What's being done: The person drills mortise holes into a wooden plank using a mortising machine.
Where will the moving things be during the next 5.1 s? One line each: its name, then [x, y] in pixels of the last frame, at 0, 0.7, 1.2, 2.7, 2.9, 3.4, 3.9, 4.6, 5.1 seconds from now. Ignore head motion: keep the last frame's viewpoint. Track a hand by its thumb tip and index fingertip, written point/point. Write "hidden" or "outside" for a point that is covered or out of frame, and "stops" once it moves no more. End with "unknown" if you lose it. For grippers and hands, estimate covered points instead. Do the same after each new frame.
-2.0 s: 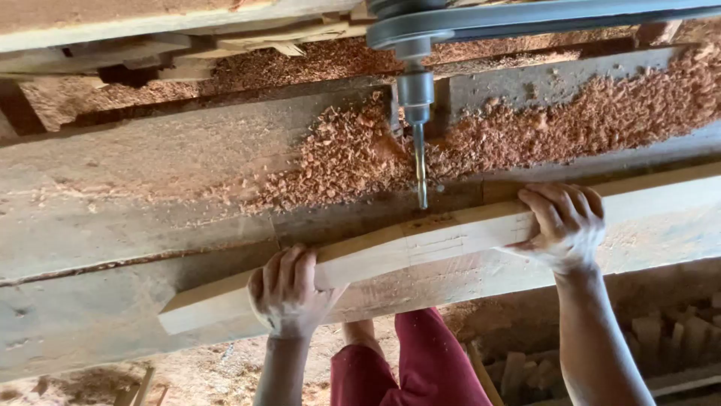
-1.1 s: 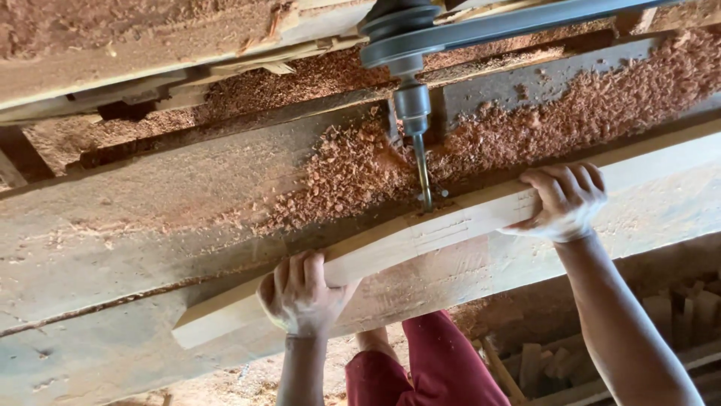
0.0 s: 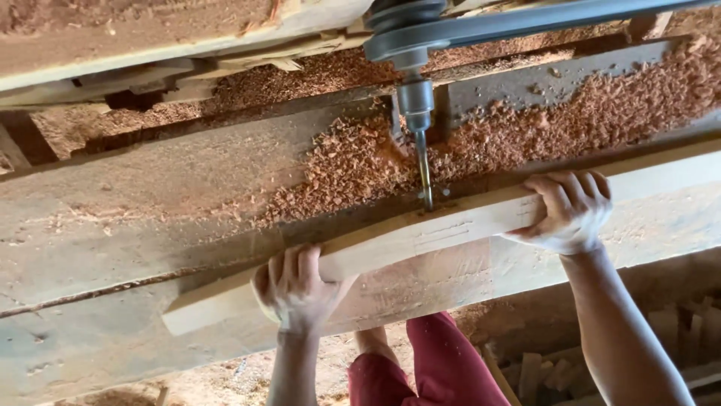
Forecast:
long pale wooden plank: [496, 215] [497, 214] [501, 214] [501, 212] [500, 210] [505, 203] [504, 197] [498, 202] [498, 214]
left hand: [359, 255]/[317, 256] [359, 248]/[317, 250] [363, 248]/[318, 250] [364, 239]/[320, 233] [365, 238]/[322, 236] [359, 236]/[320, 232] [364, 237]/[319, 230] [350, 234]/[311, 229] [363, 248]/[320, 250]
right hand: [491, 221]/[534, 183] [490, 218]/[531, 183] [500, 217]/[541, 183] [499, 215]/[540, 186] [501, 212]/[541, 182] [502, 208]/[546, 172] [495, 206]/[543, 167] [495, 210]/[538, 172] [496, 221]/[537, 184]

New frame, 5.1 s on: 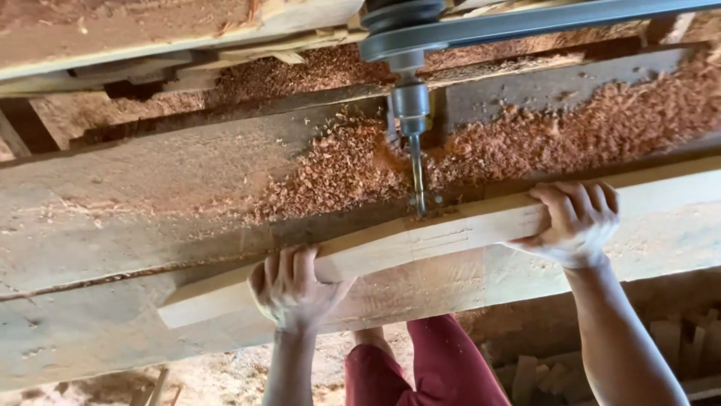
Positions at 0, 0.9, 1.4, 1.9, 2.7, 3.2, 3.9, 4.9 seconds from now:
long pale wooden plank: [496, 224] [505, 227] [504, 224] [490, 232] [491, 253] [509, 236] [512, 229] [511, 223]
left hand: [357, 253]/[314, 254] [355, 239]/[308, 234] [348, 261]/[305, 249] [345, 270]/[299, 262] [373, 291]/[325, 292] [381, 272]/[336, 269] [388, 260]/[343, 255] [381, 247]/[344, 251]
right hand: [495, 229]/[539, 194] [498, 234]/[547, 201] [495, 235]/[537, 195] [490, 246]/[526, 204] [486, 261]/[514, 223] [528, 232]/[544, 208] [537, 226]/[547, 201] [541, 219]/[548, 195]

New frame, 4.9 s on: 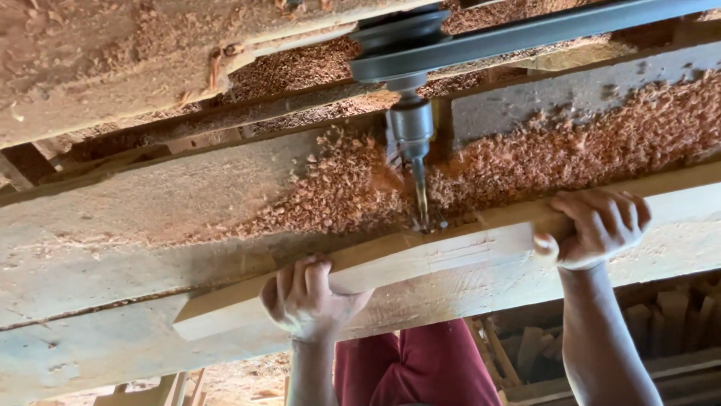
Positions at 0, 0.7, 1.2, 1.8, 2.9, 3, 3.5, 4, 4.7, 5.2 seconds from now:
long pale wooden plank: [509, 237] [509, 233] [502, 275] [498, 260] [501, 253] [498, 250] [502, 247] [502, 246] [497, 243] [494, 252]
left hand: [367, 260]/[326, 266] [363, 251]/[312, 256] [372, 275]/[327, 274] [361, 293]/[313, 280] [350, 268]/[307, 273] [348, 272]/[306, 279] [353, 270]/[307, 279] [347, 266]/[309, 274] [346, 265]/[302, 265] [354, 280]/[311, 285]
right hand: [544, 231]/[556, 200] [542, 232]/[558, 195] [521, 251]/[538, 236] [517, 244]/[534, 220] [526, 239]/[546, 221] [521, 237]/[540, 217] [524, 233]/[543, 214] [524, 229]/[540, 211] [527, 220]/[542, 201] [522, 233]/[537, 214]

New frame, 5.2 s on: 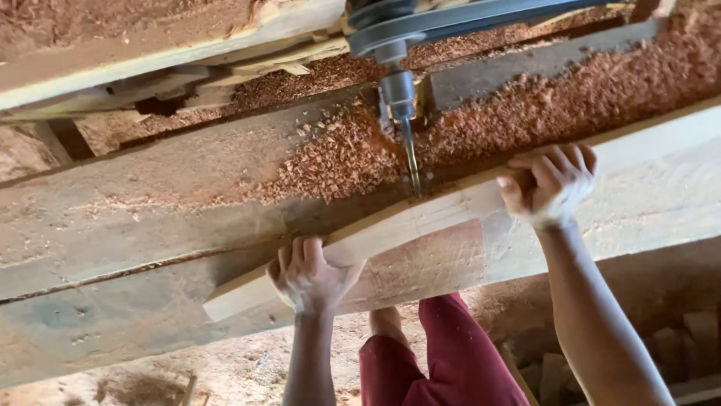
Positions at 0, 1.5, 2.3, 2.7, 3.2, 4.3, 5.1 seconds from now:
long pale wooden plank: [484, 197] [500, 187] [486, 191] [485, 186] [482, 196] [482, 196] [473, 236]
left hand: [362, 242]/[322, 246] [355, 210]/[315, 208] [326, 260]/[300, 238] [333, 257]/[307, 239] [340, 240]/[295, 240] [348, 258]/[312, 240] [331, 283]/[302, 267]
right hand: [505, 175]/[518, 167] [543, 188]/[554, 164] [573, 161]/[584, 158] [573, 151]/[583, 151] [562, 160]/[566, 167] [558, 158]/[576, 158] [539, 201]/[553, 210]

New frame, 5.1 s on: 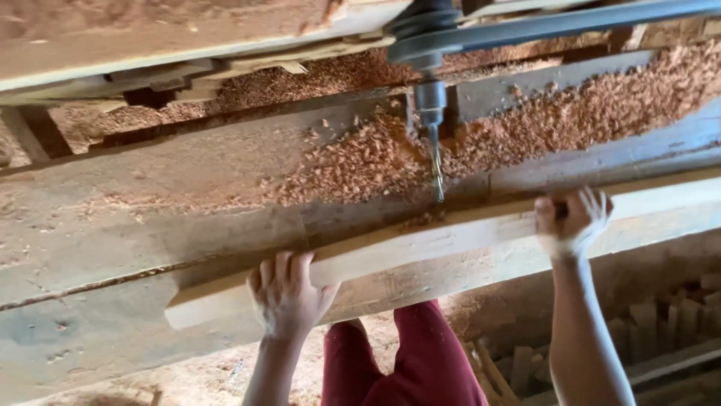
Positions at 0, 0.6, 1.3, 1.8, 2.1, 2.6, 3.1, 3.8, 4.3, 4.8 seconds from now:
long pale wooden plank: [484, 231] [465, 258] [416, 285] [386, 302] [389, 303] [360, 285] [352, 245] [355, 237] [376, 236] [374, 234]
left hand: [337, 275]/[308, 257] [403, 288]/[406, 258] [377, 310]/[375, 270] [265, 344]/[222, 326] [290, 348]/[246, 320] [321, 300]/[317, 277] [355, 248]/[337, 227] [365, 238]/[339, 219] [385, 228]/[362, 217] [386, 230]/[359, 226]
right hand: [547, 199]/[557, 208] [506, 230]/[513, 235] [469, 253]/[474, 259] [405, 305]/[419, 280] [492, 258]/[494, 240] [461, 245]/[465, 234] [469, 210]/[477, 199] [480, 199]/[485, 191] [472, 194]/[473, 193] [503, 182]/[489, 205]

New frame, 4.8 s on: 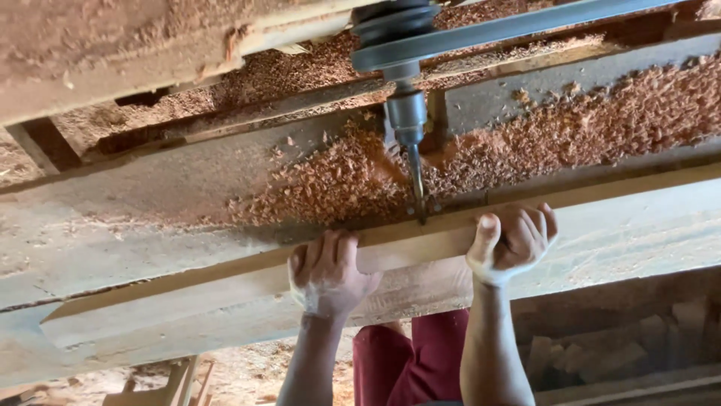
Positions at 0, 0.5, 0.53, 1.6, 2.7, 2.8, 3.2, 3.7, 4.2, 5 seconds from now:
long pale wooden plank: [364, 255] [365, 247] [364, 246] [363, 240] [363, 272] [362, 271] [360, 268] [363, 260] [364, 259] [356, 252]
left hand: [380, 246]/[352, 244] [370, 243]/[354, 237] [371, 243]/[354, 237] [376, 231]/[347, 234] [376, 266]/[348, 254] [375, 271]/[350, 258] [377, 260]/[347, 264] [376, 250]/[353, 243] [360, 246]/[348, 249] [376, 247]/[341, 242]
right hand: [493, 214]/[484, 230] [492, 232]/[485, 233] [492, 232]/[485, 233] [495, 230]/[483, 217] [462, 231]/[483, 236] [460, 239]/[475, 238] [456, 240]/[453, 234] [488, 251]/[462, 230] [480, 238]/[463, 228] [499, 231]/[477, 233]

